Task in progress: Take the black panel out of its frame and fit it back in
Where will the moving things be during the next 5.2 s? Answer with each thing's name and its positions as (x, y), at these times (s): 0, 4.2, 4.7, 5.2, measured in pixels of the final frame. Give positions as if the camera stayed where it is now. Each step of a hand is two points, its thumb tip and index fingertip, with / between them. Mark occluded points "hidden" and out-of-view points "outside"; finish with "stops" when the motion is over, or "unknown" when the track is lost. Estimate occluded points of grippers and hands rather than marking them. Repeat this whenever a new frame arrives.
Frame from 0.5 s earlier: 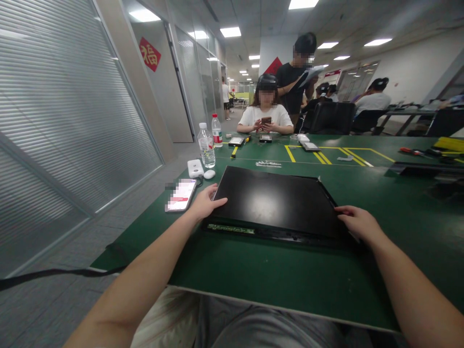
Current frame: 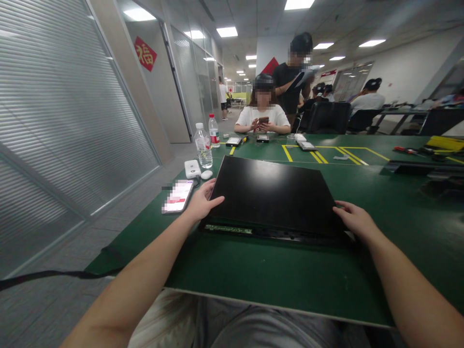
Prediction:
thin black panel: (272, 192) (361, 183) (314, 182) (283, 191)
left hand: (226, 198)/(223, 185) (216, 200)/(223, 194) (210, 181)/(219, 182) (211, 186)/(217, 178)
right hand: (330, 208)/(331, 205) (375, 202)/(387, 200) (369, 200)/(376, 196) (348, 205)/(346, 197)

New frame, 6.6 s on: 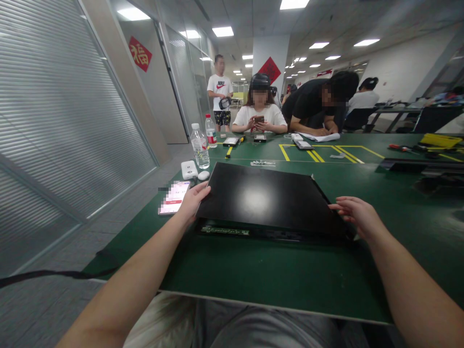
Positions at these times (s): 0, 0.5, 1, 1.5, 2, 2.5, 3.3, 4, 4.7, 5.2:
left hand: (214, 187)/(213, 182) (218, 190)/(217, 185) (217, 189)/(217, 184) (217, 191)/(218, 184) (218, 192)/(219, 186) (216, 195)/(218, 186) (217, 193)/(219, 185) (216, 199)/(217, 194) (221, 205)/(216, 201) (219, 205)/(217, 200)
right hand: (333, 204)/(337, 200) (331, 205)/(334, 205) (326, 208)/(327, 209) (327, 208)/(325, 209) (329, 208)/(327, 210) stops

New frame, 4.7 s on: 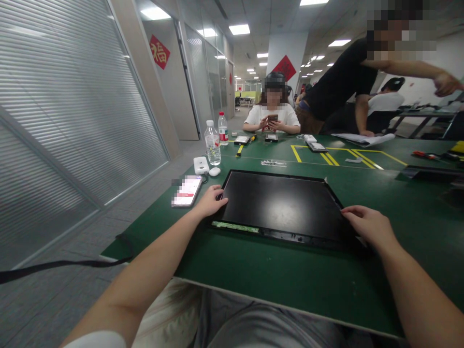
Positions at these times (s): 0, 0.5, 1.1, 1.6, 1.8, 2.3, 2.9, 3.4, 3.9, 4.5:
left hand: (231, 201)/(226, 197) (229, 201)/(226, 196) (227, 200)/(226, 192) (221, 197)/(220, 194) (220, 197)/(221, 195) (221, 198)/(225, 196) (224, 192)/(227, 187) (227, 192)/(222, 183) (230, 196)/(223, 182) (231, 199)/(230, 186)

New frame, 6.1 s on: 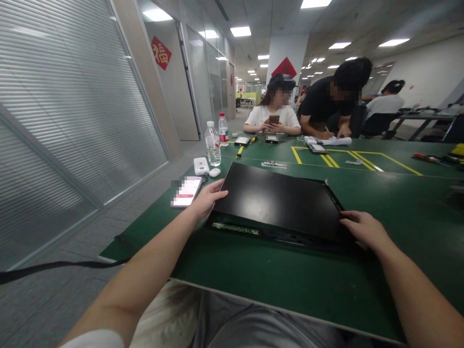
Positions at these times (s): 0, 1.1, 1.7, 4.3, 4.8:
thin black panel: (277, 199) (283, 192) (292, 193) (387, 199) (386, 197)
left hand: (231, 194)/(231, 181) (227, 191)/(229, 175) (227, 191)/(231, 179) (232, 205)/(236, 200) (233, 205)/(236, 199)

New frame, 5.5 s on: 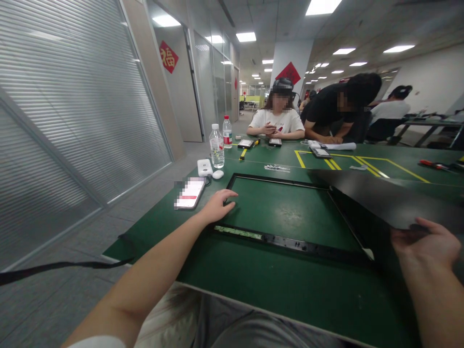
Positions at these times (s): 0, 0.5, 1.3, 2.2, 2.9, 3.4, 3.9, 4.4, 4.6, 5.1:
thin black panel: (384, 197) (341, 191) (295, 192) (271, 195) (279, 200) (280, 202) stops
left hand: (234, 204)/(239, 198) (229, 182)/(236, 187) (219, 183)/(225, 173) (213, 185)/(220, 172) (223, 194)/(225, 182) (225, 196)/(227, 185) (226, 197)/(229, 186) (234, 196)/(230, 187) stops
right hand: (412, 220)/(425, 219) (403, 217)/(416, 217) (363, 216)/(362, 211) (351, 214)/(344, 208) (356, 213)/(356, 211) (356, 213)/(356, 212) (353, 215)/(354, 213) unknown

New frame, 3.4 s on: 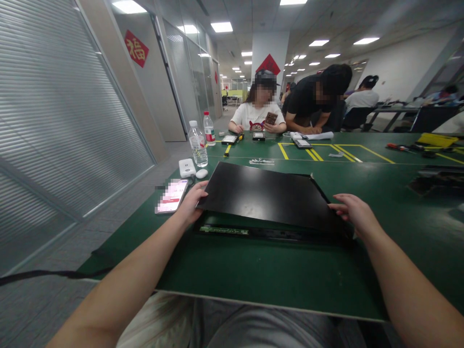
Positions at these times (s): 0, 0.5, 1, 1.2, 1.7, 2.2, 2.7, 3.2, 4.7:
left hand: (208, 196)/(210, 184) (209, 197)/(212, 185) (218, 195)/(213, 186) stops

